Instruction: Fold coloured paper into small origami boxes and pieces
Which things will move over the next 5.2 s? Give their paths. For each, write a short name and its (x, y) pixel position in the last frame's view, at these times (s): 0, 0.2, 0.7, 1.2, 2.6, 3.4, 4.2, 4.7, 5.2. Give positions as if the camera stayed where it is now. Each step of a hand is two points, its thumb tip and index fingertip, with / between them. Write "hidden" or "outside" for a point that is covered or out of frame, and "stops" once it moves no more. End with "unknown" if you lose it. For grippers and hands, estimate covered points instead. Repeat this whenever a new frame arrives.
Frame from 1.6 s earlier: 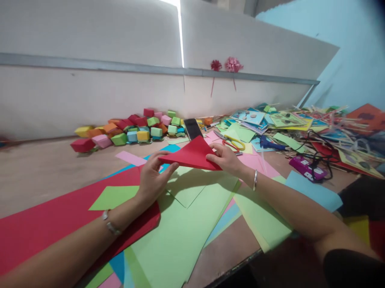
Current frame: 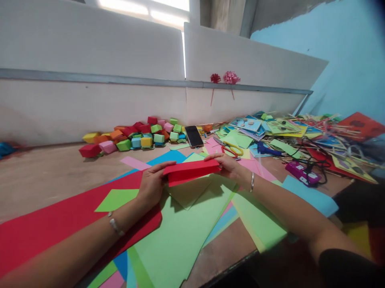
small red square paper sheet: (191, 172) (193, 172) (190, 171) (190, 168) (192, 180) (193, 181) (186, 180) (188, 179) (189, 183)
left hand: (175, 168)/(173, 165) (170, 161)/(172, 165) (168, 175)/(173, 170) (170, 174)/(175, 168) (175, 172)/(174, 176) (175, 175)/(176, 177) (170, 193)/(179, 191) (175, 192)/(183, 192) unknown
right hand: (210, 164)/(207, 160) (211, 164)/(207, 160) (213, 163)/(207, 158) (209, 163)/(210, 159) (212, 168)/(207, 169) (210, 171)/(209, 176) (206, 177)/(209, 184) (208, 178)/(210, 185) (209, 179)/(213, 187)

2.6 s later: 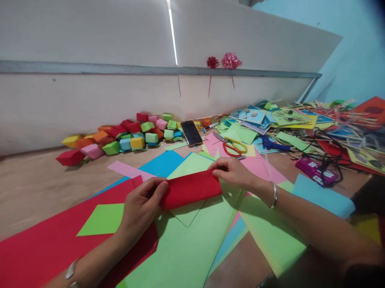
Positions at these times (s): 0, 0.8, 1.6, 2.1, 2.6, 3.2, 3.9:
small red square paper sheet: (191, 189) (192, 191) (184, 190) (186, 188) (187, 193) (192, 200) (193, 199)
left hand: (169, 183)/(169, 185) (169, 188)/(171, 188) (164, 209)/(176, 204) (171, 208)/(181, 205) unknown
right hand: (213, 172)/(208, 173) (212, 176)/(210, 182) (207, 185)/(210, 192) (209, 185)/(213, 193) (211, 188)/(216, 197) (218, 207)/(223, 216) (223, 214)/(227, 224)

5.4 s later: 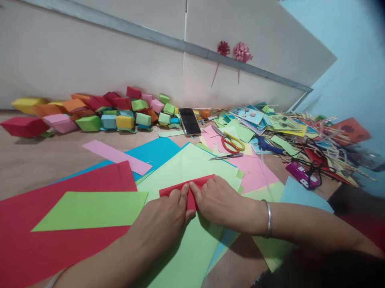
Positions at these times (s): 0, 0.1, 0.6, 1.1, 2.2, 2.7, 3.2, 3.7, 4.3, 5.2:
small red square paper sheet: (189, 194) (189, 194) (191, 194) (191, 195) (192, 198) (188, 197) (182, 197) (193, 193) (189, 178) (185, 198)
left hand: (185, 208)/(184, 188) (185, 207)/(185, 187) (184, 207)/(185, 190) (185, 207)/(186, 184) (193, 209)/(190, 181) (184, 211)/(177, 183) (182, 200)/(157, 200) (180, 180)/(175, 161) (188, 186)/(189, 172) unknown
right hand: (201, 198)/(194, 189) (200, 198)/(194, 191) (206, 195)/(194, 185) (206, 193)/(192, 179) (204, 191)/(200, 188) (206, 194)/(202, 194) (205, 192)/(202, 194) (205, 178)/(202, 174) (205, 173)/(210, 180) (201, 205)/(189, 203)

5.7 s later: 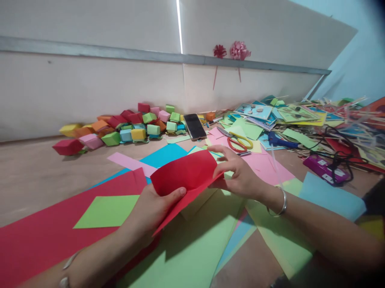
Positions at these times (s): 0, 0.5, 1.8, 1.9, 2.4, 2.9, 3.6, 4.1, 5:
small red square paper sheet: (185, 180) (191, 171) (200, 182) (200, 183) (200, 187) (195, 183) (192, 186) (193, 188) (196, 186)
left hand: (192, 185)/(184, 176) (182, 176)/(169, 157) (179, 178)/(180, 177) (178, 178)/(180, 177) (182, 178)/(183, 180) (177, 176)/(179, 178) (171, 184)/(178, 192) (188, 187)/(199, 175) (185, 192)/(200, 173)
right hand: (207, 183)/(210, 182) (211, 172)/(213, 174) (218, 162)/(216, 166) (217, 163)/(215, 166) (215, 166)/(213, 171) (207, 162)/(206, 166) (204, 166)/(206, 168) (204, 166)/(206, 168) (227, 187)/(216, 181)

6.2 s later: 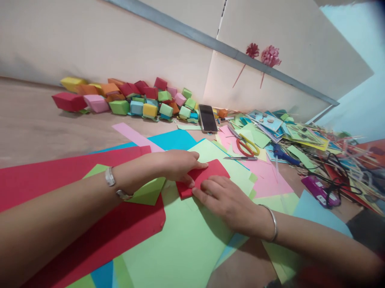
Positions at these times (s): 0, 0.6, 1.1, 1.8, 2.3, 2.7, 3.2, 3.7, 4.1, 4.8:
small red square paper sheet: (202, 177) (201, 177) (203, 178) (203, 180) (203, 178) (217, 154) (220, 157) (211, 180) (209, 178) (207, 178)
left hand: (192, 183)/(207, 168) (193, 184)/(206, 169) (192, 184)/(208, 168) (193, 184)/(207, 167) (193, 182)/(208, 155) (207, 147)/(203, 147) (191, 147)/(198, 159) (194, 210)/(196, 204) (196, 216)/(196, 202) (196, 213)/(195, 211)
right hand: (203, 200)/(197, 197) (191, 207)/(181, 201) (194, 202)/(186, 198) (243, 180)/(237, 179) (221, 172)/(220, 150) (239, 155)/(237, 159) (234, 169)/(231, 179) (225, 200)/(227, 204) (221, 190)/(230, 198) (219, 192)/(229, 199)

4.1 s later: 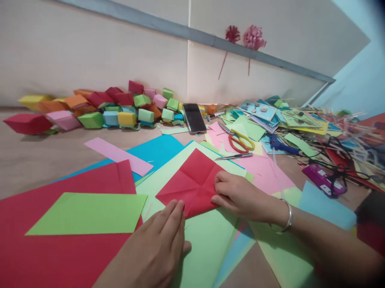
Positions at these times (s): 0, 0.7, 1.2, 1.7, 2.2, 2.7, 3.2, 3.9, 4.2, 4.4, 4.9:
small red square paper sheet: (196, 186) (195, 186) (194, 185) (194, 186) (197, 186) (199, 181) (200, 184) (205, 178) (195, 169) (191, 169) (202, 179)
left hand: (181, 236)/(185, 215) (180, 234)/(184, 226) (187, 238)/(194, 216) (186, 246)/(192, 216) (190, 255)/(187, 222) (215, 267)/(218, 209) (198, 243)/(196, 217) (177, 208)/(196, 195) (183, 203)/(180, 197) (181, 201)/(186, 190) (199, 257)/(193, 206)
right hand: (212, 198)/(223, 204) (211, 199)/(222, 206) (210, 200)/(221, 206) (201, 208)/(214, 193) (221, 208)/(230, 197) (220, 206)/(228, 196) (221, 207)/(230, 197) (238, 166)/(218, 159) (225, 173)/(210, 172) (222, 174)/(206, 171) (212, 213)/(214, 207)

